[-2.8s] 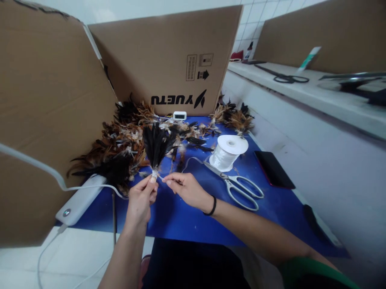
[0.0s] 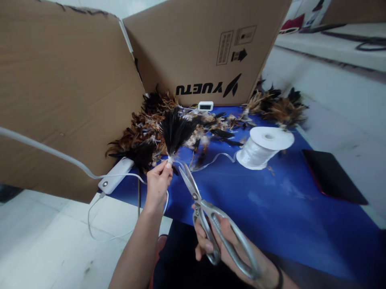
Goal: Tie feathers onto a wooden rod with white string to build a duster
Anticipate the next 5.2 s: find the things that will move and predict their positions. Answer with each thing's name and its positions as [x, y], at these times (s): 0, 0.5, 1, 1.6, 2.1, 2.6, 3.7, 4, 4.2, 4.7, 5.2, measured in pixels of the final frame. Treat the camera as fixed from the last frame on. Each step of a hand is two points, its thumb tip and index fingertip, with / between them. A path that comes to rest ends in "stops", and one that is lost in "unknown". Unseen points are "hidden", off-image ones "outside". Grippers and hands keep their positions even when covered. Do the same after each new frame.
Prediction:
wooden rod with black feathers tied on: [170, 158] [169, 159] [171, 160] [172, 159] [173, 159] [175, 162] [184, 164] [180, 165] [182, 167] [182, 172] [184, 173]
large silver scissors: [205, 213] [194, 200] [191, 195] [194, 196] [237, 193] [243, 192] [248, 193] stops
left hand: [173, 162]/[174, 171] [172, 163]/[173, 172] [173, 164]/[174, 172] [174, 163]/[174, 173] [175, 163]/[176, 170] [178, 165]/[179, 171] [185, 169]/[185, 173] [182, 171]/[182, 176] [183, 172]/[184, 175] [184, 175]/[188, 177] [182, 174]/[181, 180]
right hand: [222, 217]/[199, 215] [203, 198]/[187, 203] [195, 188]/[182, 196] [194, 190]/[186, 203] [241, 202]/[233, 188] [248, 200]/[242, 188] [188, 172]/[185, 172] [186, 176]/[181, 176] [185, 173]/[179, 173] [185, 171]/[183, 175] [186, 172]/[184, 175]

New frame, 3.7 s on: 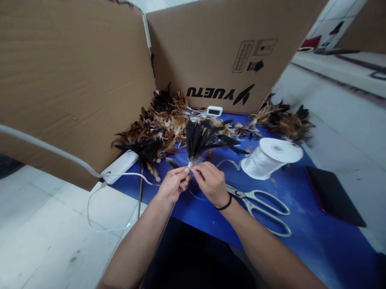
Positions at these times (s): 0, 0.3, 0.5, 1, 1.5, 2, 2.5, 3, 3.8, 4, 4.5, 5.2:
wooden rod with black feathers tied on: [191, 163] [188, 164] [189, 166] [189, 171] [190, 172] [191, 173] [191, 173] [190, 174] [188, 173] [189, 174] [189, 175] [191, 178]
left hand: [193, 168]/[191, 173] [189, 170]/[188, 175] [191, 171]/[190, 174] [191, 174]/[193, 176] [188, 173]/[186, 179] [186, 170]/[185, 174] [188, 176]/[188, 177] [183, 167]/[182, 169] [182, 168]/[180, 171] [181, 167]/[179, 171] [187, 170]/[186, 172] [190, 176]/[189, 177]
right hand: [195, 171]/[191, 171] [193, 175]/[187, 175] [192, 172]/[186, 172] [192, 170]/[190, 174] [193, 171]/[190, 174] [194, 170]/[192, 173] [194, 170]/[193, 173] [192, 171]/[191, 174] [191, 170]/[188, 173] [191, 168]/[189, 172] [191, 170]/[190, 175] [195, 177]/[192, 179]

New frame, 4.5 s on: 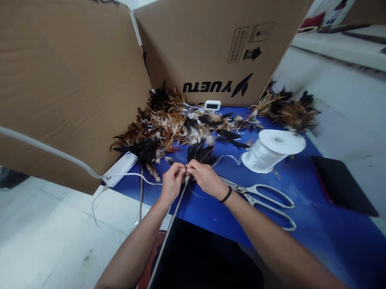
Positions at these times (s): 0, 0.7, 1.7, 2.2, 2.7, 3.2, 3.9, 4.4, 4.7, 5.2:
left hand: [186, 169]/[185, 171] [189, 175]/[189, 176] [192, 178]/[194, 179] [189, 178]/[190, 179] [191, 177]/[186, 178] [188, 180]/[190, 183] [187, 186]/[193, 186] stops
right hand: [190, 169]/[189, 174] [194, 175]/[191, 177] [195, 176]/[194, 179] [194, 175]/[188, 175] [192, 180]/[191, 186] [195, 176]/[190, 174] [196, 176]/[192, 174] [196, 178]/[191, 173] [199, 178]/[193, 172] [202, 178]/[196, 176]

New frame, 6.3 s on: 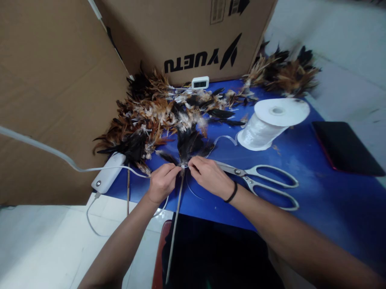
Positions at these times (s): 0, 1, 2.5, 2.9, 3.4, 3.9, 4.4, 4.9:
wooden rod with black feathers tied on: [184, 166] [182, 167] [185, 165] [194, 148] [181, 118] [170, 99] [172, 97] [169, 111]
left hand: [176, 172]/[183, 169] [178, 170]/[181, 170] [181, 165]/[179, 166] [181, 163]/[184, 161] [185, 156]/[188, 156] [181, 123]/[180, 123] [180, 117]/[183, 115] [174, 128]/[176, 127]
right hand: [192, 167]/[190, 170] [194, 166]/[191, 170] [180, 175]/[182, 170] [191, 157]/[191, 152] [203, 143]/[199, 140] [196, 164]/[192, 171] [188, 189]/[187, 186] [196, 190]/[188, 190]

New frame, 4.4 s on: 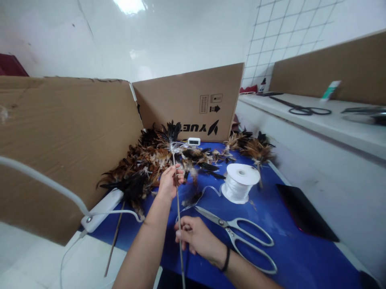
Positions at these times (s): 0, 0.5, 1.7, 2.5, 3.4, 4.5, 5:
wooden rod with black feathers tied on: [173, 153] [170, 161] [177, 167] [181, 173] [178, 168] stops
left hand: [177, 166]/[179, 165] [172, 174]/[174, 173] [178, 177]/[182, 177] [183, 182]/[187, 182] [177, 177]/[181, 178] stops
right hand: [177, 234]/[176, 231] [183, 236]/[177, 235] [208, 228]/[197, 218] [233, 217]/[227, 209] [222, 202]/[220, 196] [197, 177]/[197, 178] [195, 175]/[197, 175]

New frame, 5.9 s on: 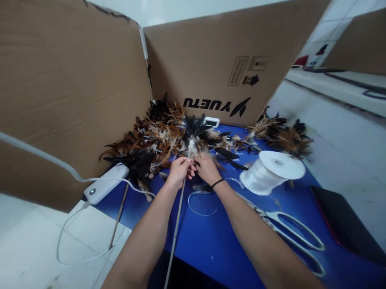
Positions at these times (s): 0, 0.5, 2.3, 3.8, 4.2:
wooden rod with black feathers tied on: [191, 149] [198, 153] [196, 154] [171, 149] [182, 145]
left hand: [191, 160]/[192, 162] [202, 167]/[199, 170] [196, 161]/[201, 163] [170, 159]/[180, 160] [180, 156]/[191, 158]
right hand: [195, 162]/[191, 163] [199, 150]/[198, 153] unknown

